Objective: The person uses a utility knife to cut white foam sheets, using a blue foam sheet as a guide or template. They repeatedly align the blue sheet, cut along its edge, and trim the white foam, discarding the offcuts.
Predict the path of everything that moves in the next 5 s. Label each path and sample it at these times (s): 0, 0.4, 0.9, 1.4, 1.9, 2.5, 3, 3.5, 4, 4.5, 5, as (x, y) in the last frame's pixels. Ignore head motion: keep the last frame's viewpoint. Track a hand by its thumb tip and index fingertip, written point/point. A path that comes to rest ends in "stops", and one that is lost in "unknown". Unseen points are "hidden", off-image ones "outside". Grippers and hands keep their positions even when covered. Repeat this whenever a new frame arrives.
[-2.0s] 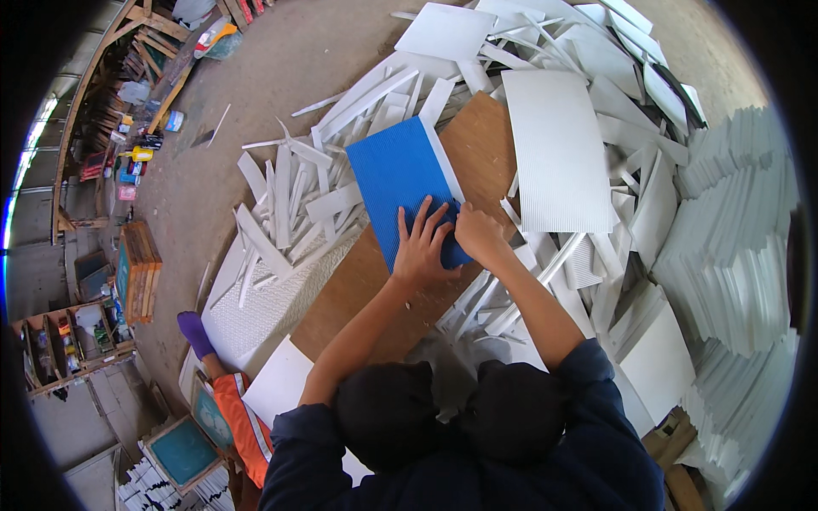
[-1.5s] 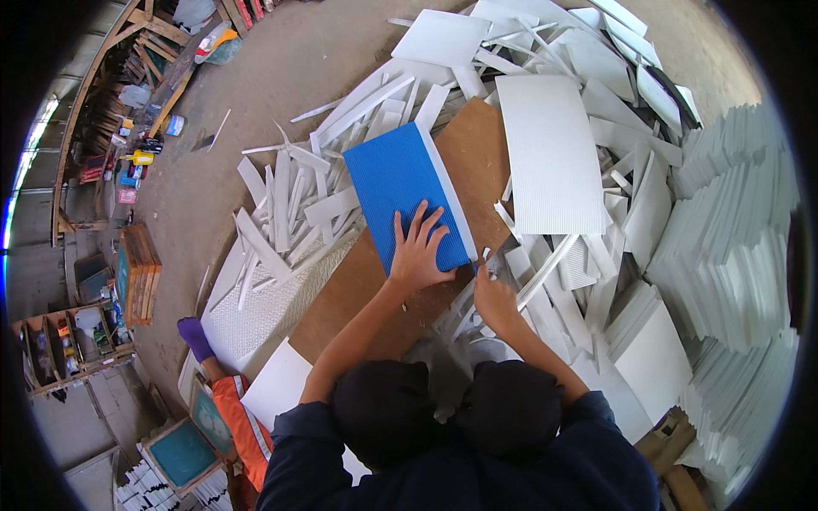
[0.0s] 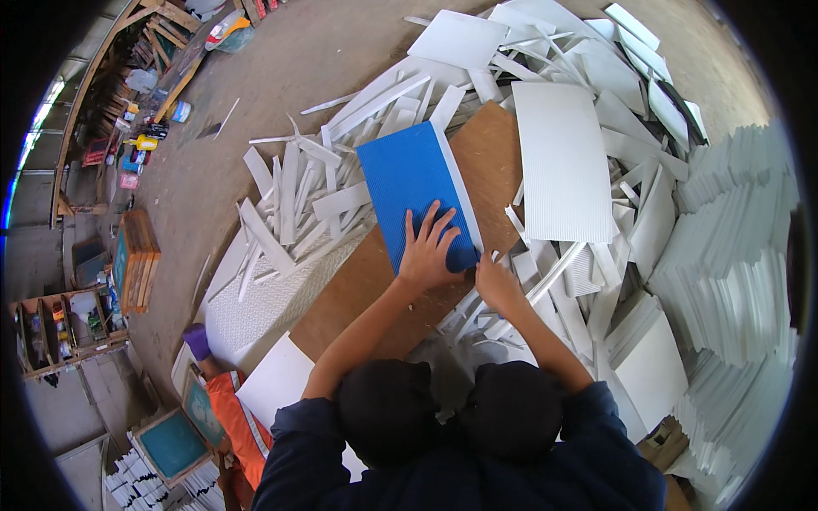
blue foam sheet: (414, 201) (414, 201) (416, 200) (426, 226) (429, 229) (430, 230) (430, 230) (430, 228) (423, 228) (393, 243) (367, 504)
white foam sheet stack: (459, 185) (459, 185) (450, 161) (464, 197) (474, 228) (475, 216) (475, 216) (474, 221) (468, 219) (474, 154) (367, 163)
blue utility knife: (479, 257) (490, 275) (465, 194) (479, 223) (463, 162) (481, 233) (486, 300) (525, 264) (484, 216) (543, 143) (600, 141)
left hand: (460, 272)/(458, 234) (462, 269)/(459, 232) (412, 221)/(365, 206) (424, 250)/(379, 229) (445, 203)/(441, 171) (446, 200)/(443, 169) (443, 197)/(440, 170) (413, 225)/(380, 205) (406, 249)/(380, 233) (366, 221)/(351, 206) (282, 161)/(291, 136)
right hand: (480, 267)/(486, 263) (490, 289)/(498, 282) (465, 205)/(473, 198) (478, 230)/(487, 228) (464, 170)/(473, 170) (477, 239)/(485, 237) (488, 313)/(495, 309) (521, 275)/(526, 270) (464, 214)/(474, 214) (514, 134)/(521, 134) (545, 101)/(549, 92)

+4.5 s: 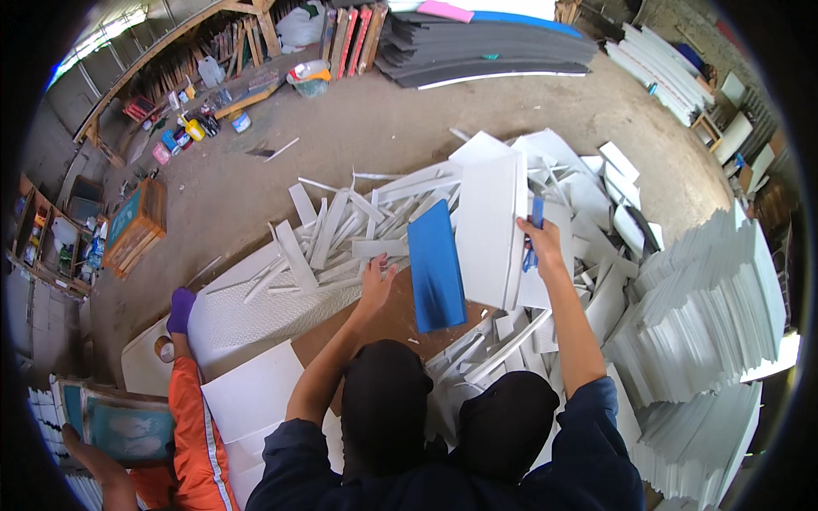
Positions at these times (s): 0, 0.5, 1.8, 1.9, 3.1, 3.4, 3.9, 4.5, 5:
white foam sheet stack: (491, 231) (481, 194) (416, 300) (418, 304) (381, 272) (382, 279) stops
blue utility knife: (533, 231) (563, 206) (477, 230) (478, 231) (488, 230) (462, 236) (461, 253) (443, 263) (440, 265)
left hand: (395, 266)/(384, 254) (426, 182)/(408, 176) (437, 241)/(421, 220) (439, 251)/(423, 226) (408, 239)/(397, 221) (412, 244)/(403, 228) stops
right hand: (518, 222)/(520, 225) (546, 188)/(547, 187) (449, 236)/(453, 230) (450, 240)/(452, 233) (487, 237)/(485, 241) (464, 252)/(473, 265) (456, 271)/(453, 277) (446, 280)/(456, 284) (443, 279)/(455, 285)

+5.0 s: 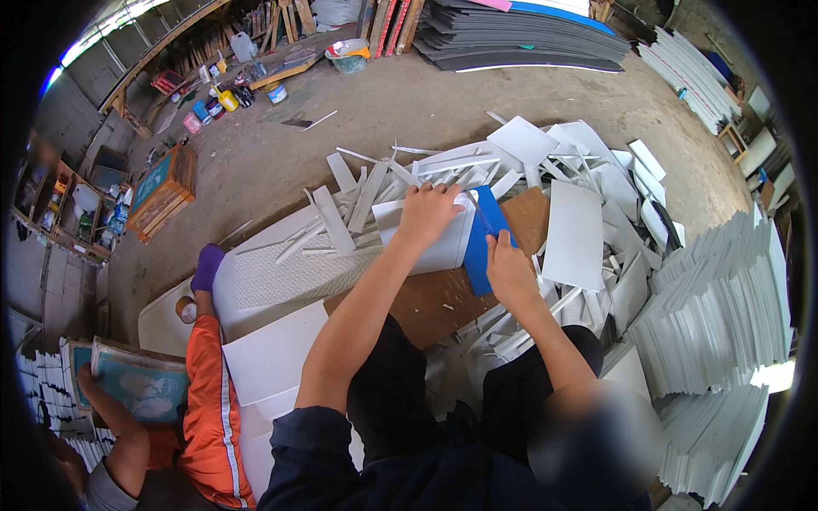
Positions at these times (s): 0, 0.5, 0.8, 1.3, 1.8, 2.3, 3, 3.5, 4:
blue utility knife: (487, 225) (480, 220) (477, 227) stops
right hand: (490, 237)/(499, 246) (481, 233)/(492, 239) (476, 240)/(488, 245) (471, 237)/(483, 244) (470, 235)/(480, 244) (470, 238)/(481, 242) (470, 242)/(483, 242) stops

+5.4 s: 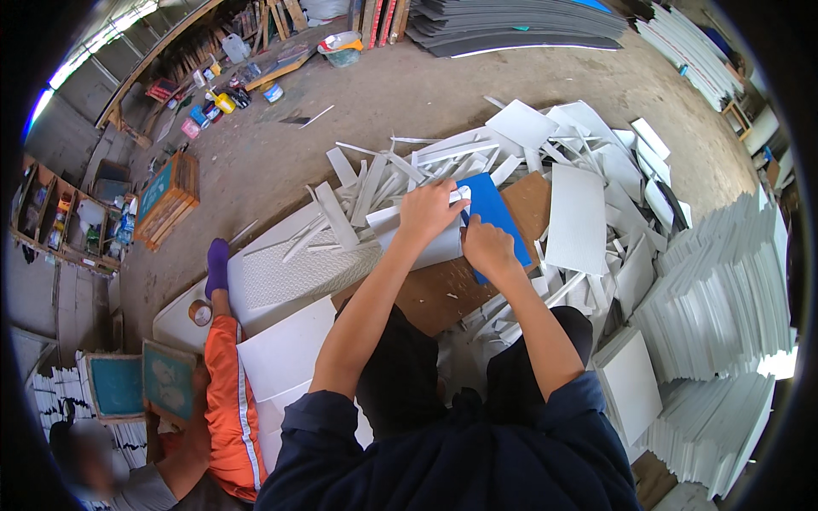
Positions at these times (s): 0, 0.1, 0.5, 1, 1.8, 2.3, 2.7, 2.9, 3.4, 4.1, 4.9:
blue utility knife: (467, 220) (466, 222) (466, 222) (465, 223) (462, 232) (459, 230) (459, 234) (464, 241) (470, 245) (478, 251) (458, 261)
left hand: (466, 204)/(451, 192) (465, 205)/(451, 191) (470, 206)/(454, 193) (468, 206)/(459, 195) (456, 212)/(460, 197) (459, 214)/(464, 200) (455, 215)/(468, 197) (454, 215)/(470, 196) (455, 216)/(469, 198) (457, 209)/(466, 182) (456, 214)/(466, 185)
right hand: (463, 232)/(475, 234) (466, 236)/(477, 239) (467, 239)/(478, 242) (461, 236)/(473, 236) (460, 246)/(470, 246) (456, 242)/(466, 245) (458, 244)/(468, 246) (462, 251)/(472, 252) (471, 285)/(473, 288) (480, 259)/(490, 261) (459, 260)/(464, 272)

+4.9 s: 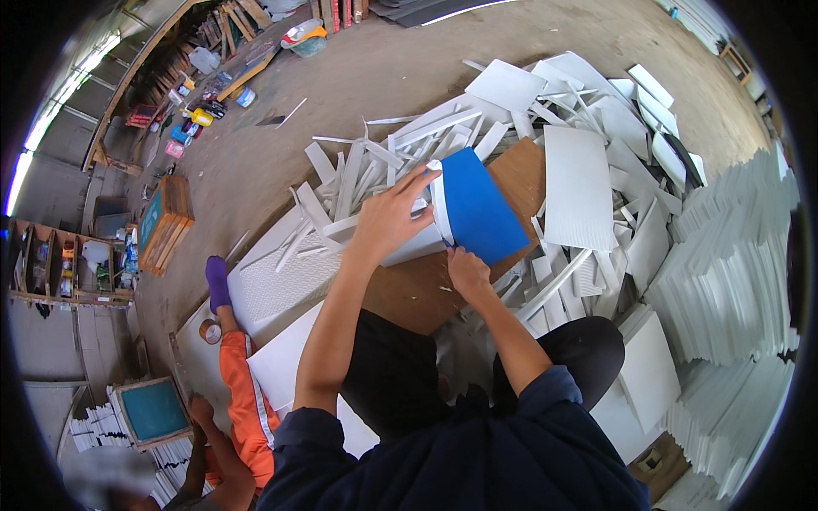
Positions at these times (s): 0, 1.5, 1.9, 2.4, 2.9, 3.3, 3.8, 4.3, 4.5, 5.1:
white foam sheet stack: (406, 236) (432, 221) (444, 170) (458, 200) (451, 214) (450, 227) (437, 252) (431, 279) (425, 288) (434, 294)
blue utility knife: (451, 249) (548, 168) (563, 176) (523, 188) (516, 179) (500, 162) (499, 180) (469, 235) (459, 252) (455, 251)
left hand: (430, 210)/(437, 175) (350, 158)/(323, 144) (398, 155)/(380, 166) (429, 174)/(456, 188) (437, 193)/(462, 215) (426, 203)/(447, 213) (426, 183)/(398, 161) (366, 143)/(402, 158) (359, 144)/(400, 162) (370, 152)/(406, 172)
right hand: (451, 249)/(460, 260) (518, 205)/(537, 192) (517, 198)/(538, 199) (529, 199)/(539, 201) (516, 191)/(535, 189) (503, 174)/(519, 180) (463, 209)/(483, 198) (469, 250)/(491, 243) (463, 271)/(487, 255) (455, 271)/(486, 255)

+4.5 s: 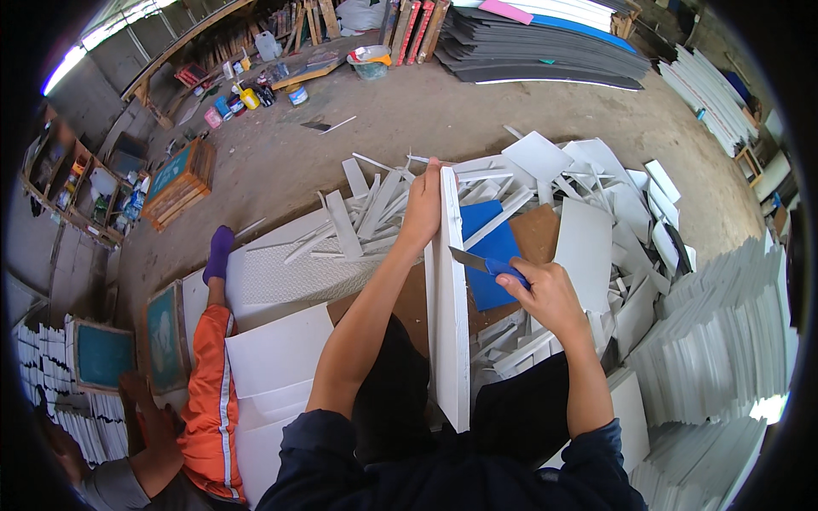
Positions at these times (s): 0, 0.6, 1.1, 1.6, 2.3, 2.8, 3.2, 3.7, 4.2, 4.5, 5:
white foam sheet stack: (449, 299) (455, 306) (455, 311) (460, 310) (461, 313) (472, 324) (475, 326) (473, 329) (473, 330) (469, 333) (466, 336)
blue utility knife: (493, 267) (490, 265) (496, 267) (492, 265) (495, 257) (495, 256) (499, 252) (501, 247) (507, 245) (500, 239) (510, 236)
left hand: (431, 158)/(456, 186) (438, 168)/(456, 196) (444, 172)/(462, 198) (431, 172)/(453, 193) (430, 173)/(456, 203) (446, 180)/(469, 216) (452, 185)/(475, 219) (453, 189)/(476, 221) (453, 189)/(473, 224) (462, 195)/(481, 225) (467, 199)/(481, 227)
right hand: (496, 281)/(513, 277) (490, 280)/(513, 276) (500, 279)/(517, 276) (491, 281)/(514, 276) (493, 273)/(520, 272) (494, 269)/(523, 271) (497, 266)/(526, 269) (501, 260)/(526, 264) (502, 256)/(526, 259) (503, 252)/(525, 257) (506, 251)/(525, 253)

